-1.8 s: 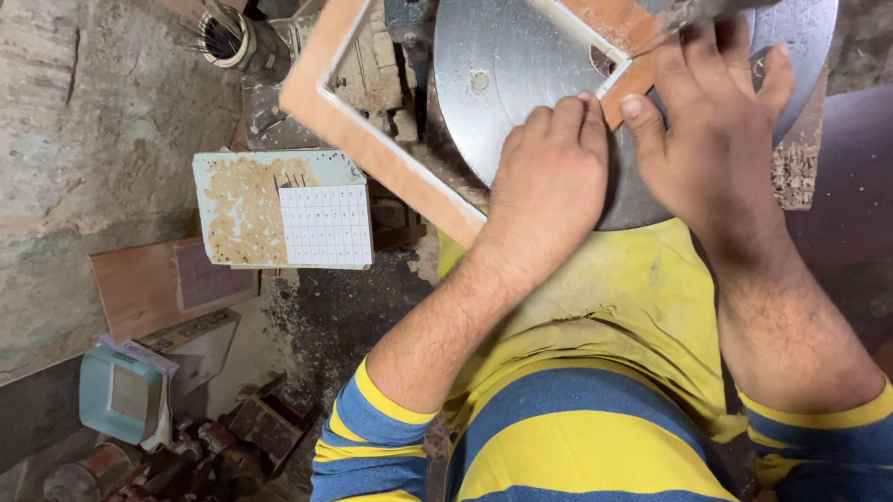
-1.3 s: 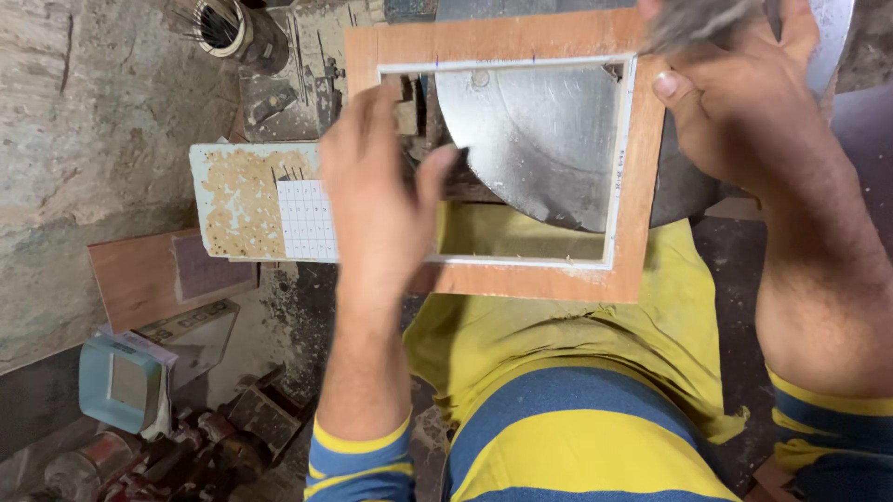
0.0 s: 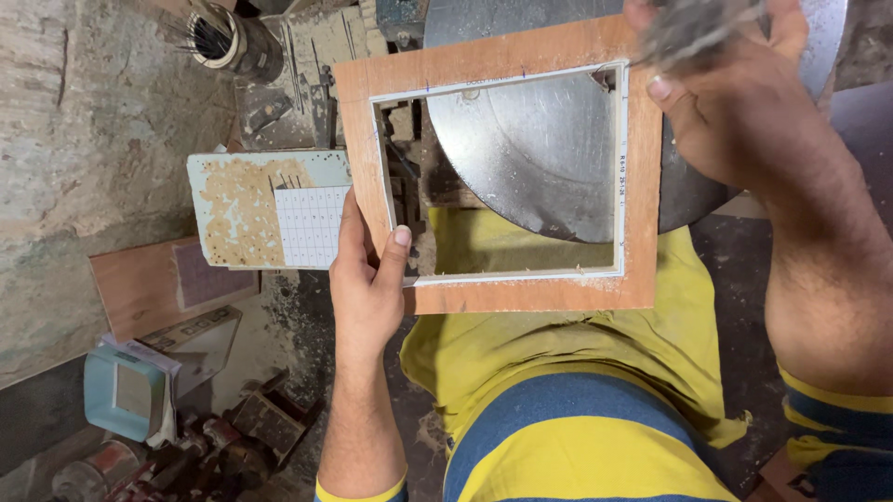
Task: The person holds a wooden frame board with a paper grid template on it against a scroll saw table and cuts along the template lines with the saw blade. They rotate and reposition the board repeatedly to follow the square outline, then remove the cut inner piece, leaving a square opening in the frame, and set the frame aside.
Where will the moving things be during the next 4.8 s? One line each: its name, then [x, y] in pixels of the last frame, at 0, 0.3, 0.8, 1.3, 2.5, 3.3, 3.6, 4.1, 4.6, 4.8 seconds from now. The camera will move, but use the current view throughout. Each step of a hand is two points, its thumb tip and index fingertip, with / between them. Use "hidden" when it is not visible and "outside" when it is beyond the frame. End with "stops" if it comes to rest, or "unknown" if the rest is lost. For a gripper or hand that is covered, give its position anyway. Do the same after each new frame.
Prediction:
wooden frame board with white-edged opening: [502, 174] [502, 172] [500, 168] [499, 163] [494, 155] [500, 156] [493, 150] [510, 7] [554, 7] [568, 10]
left hand: [401, 233]/[354, 189] [400, 227]/[354, 182] [400, 219]/[350, 175] [394, 214]/[346, 156] [398, 206]/[345, 147] [401, 202]/[348, 144] [391, 194]/[330, 144] [534, 136]/[515, 76] [505, 94]/[522, 49] [503, 108]/[519, 53]
right hand: [667, 75]/[637, 34] [667, 78]/[645, 51] [668, 78]/[650, 73] [679, 74]/[659, 63] [719, 45]/[736, 4] [646, 146]/[650, 28] [631, 168]/[654, 34] [599, 167]/[658, 98] [579, 193]/[630, 142] [597, 211]/[652, 162]

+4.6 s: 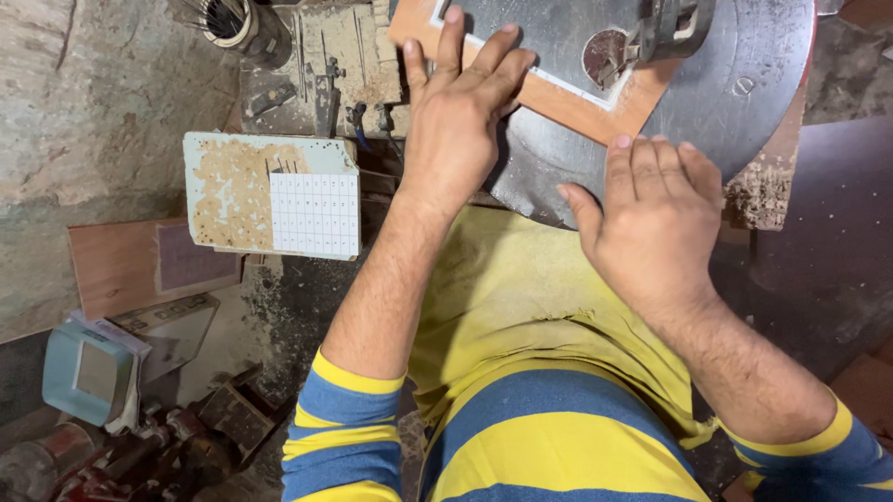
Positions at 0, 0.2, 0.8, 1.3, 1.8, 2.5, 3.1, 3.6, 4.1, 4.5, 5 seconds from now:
wooden frame board with white-edged opening: [558, 14] [571, 18] [595, 35] [595, 33] [589, 18] [590, 18] [585, 20] [581, 25] [521, 21] [506, 19] [504, 24]
left hand: [506, 94]/[526, 51] [503, 106]/[523, 54] [533, 148]/[519, 82] [567, 180]/[558, 105] [567, 155]/[553, 82] [581, 142]/[582, 52] [575, 129]/[577, 44] [578, 127]/[575, 40] [594, 133]/[560, 58] [579, 139]/[565, 72] [581, 146]/[575, 79]
right hand: [570, 192]/[620, 146] [586, 211]/[639, 168] [815, 91]/[839, 45] [722, 48]/outside unknown

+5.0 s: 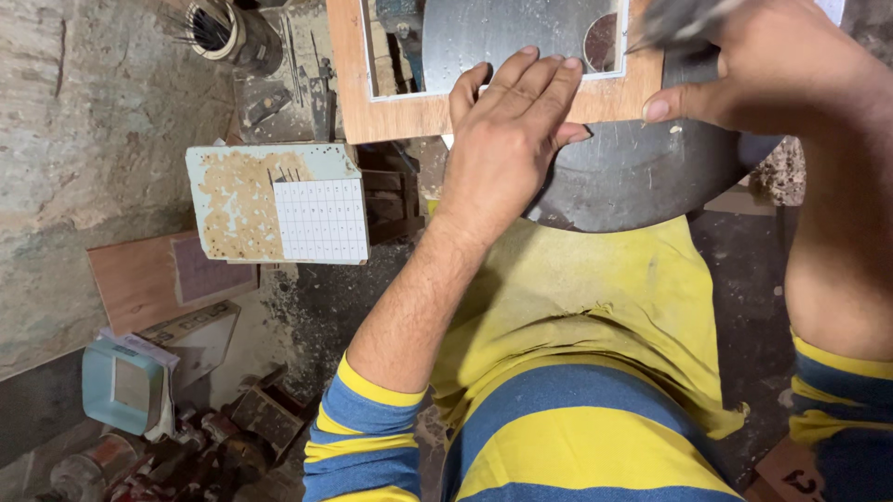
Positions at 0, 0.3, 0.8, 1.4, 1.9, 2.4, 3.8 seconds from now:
wooden frame board with white-edged opening: [495, 11] [491, 2] [491, 3] [491, 1] [492, 2] [482, 4] [498, 153]
left hand: [586, 135]/[575, 64] [585, 133]/[574, 64] [585, 126]/[571, 61] [584, 117]/[572, 53] [590, 117]/[572, 53] [520, 81]/[486, 13] [509, 298]/[508, 292]
right hand: [654, 122]/[666, 31] [653, 120]/[662, 36] [653, 111]/[659, 33] [653, 100]/[660, 21] [658, 84]/[649, 32] [646, 81]/[639, 10] [693, 47]/[669, 41]

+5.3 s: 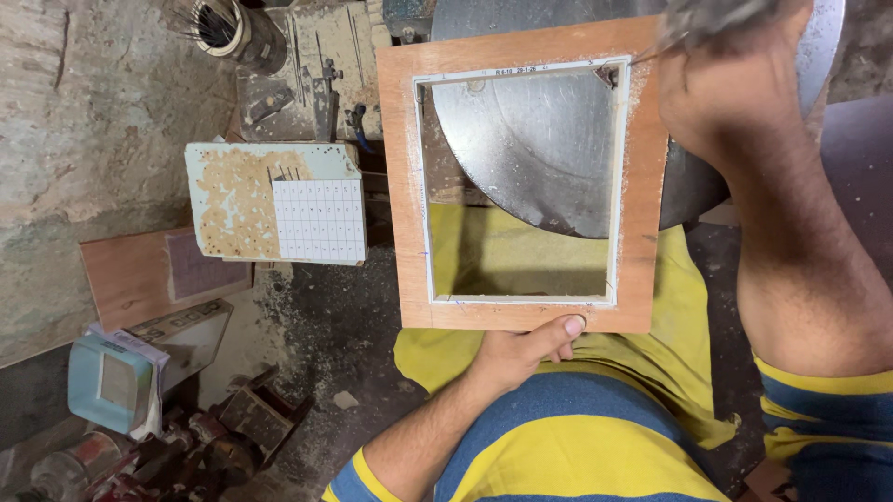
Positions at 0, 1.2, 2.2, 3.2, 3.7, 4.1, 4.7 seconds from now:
wooden frame board with white-edged opening: [520, 184] [521, 178] [519, 172] [521, 187] [507, 165] [471, 51] [523, 0]
left hand: [572, 323]/[574, 323] [573, 322]/[576, 321] [616, 183]/[568, 5] [613, 196]/[571, 26] [591, 188]/[562, 10] [555, 163]/[538, 74] [516, 101]/[542, 52]
right hand: [686, 61]/[679, 60] [692, 57]/[690, 62] [694, 38]/[688, 29] unknown

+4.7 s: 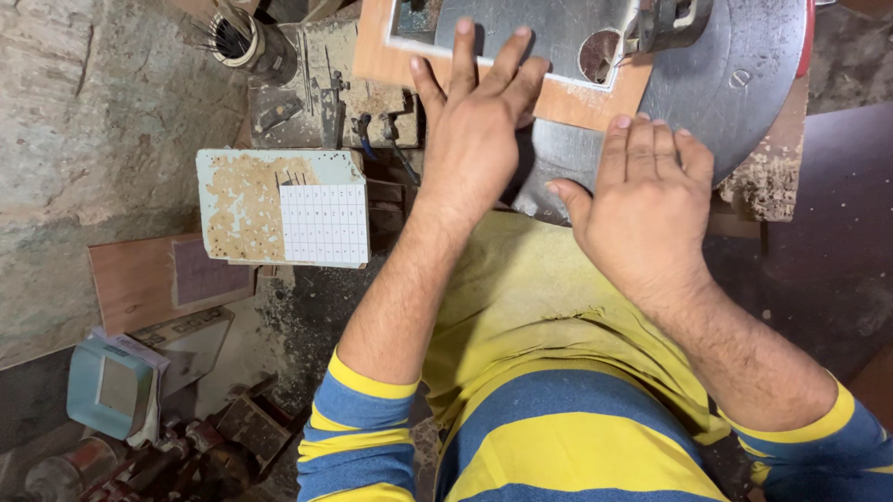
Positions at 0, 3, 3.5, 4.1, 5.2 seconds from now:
wooden frame board with white-edged opening: [519, 11] [562, 34] [562, 34] [562, 34] [563, 53]
left hand: [514, 106]/[538, 60] [596, 79]/[593, 65] [542, 58]/[535, 67] [543, 68]/[517, 32] [398, 100]/[406, 96]
right hand: [559, 192]/[624, 125] [574, 22]/outside [529, 19]/outside [668, 62]/outside [662, 171]/[694, 125]

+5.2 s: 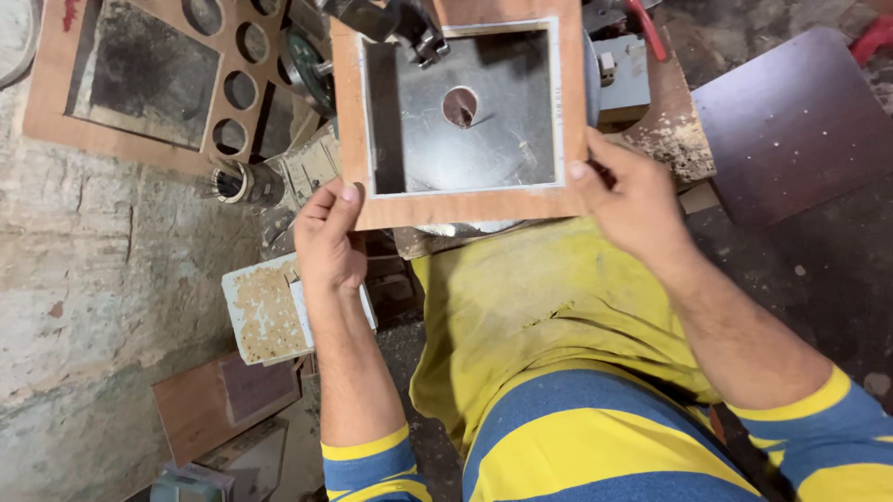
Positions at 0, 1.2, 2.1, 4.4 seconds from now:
wooden frame board with white-edged opening: [460, 109] [846, 167] [780, 155] [780, 155]
left hand: [348, 184]/[355, 179] [548, 250]/[545, 229] [456, 296]/[451, 285] [535, 79]/[507, 50]
right hand: [575, 168]/[586, 125] [836, 250]/[852, 231] [774, 209]/[779, 211] unknown

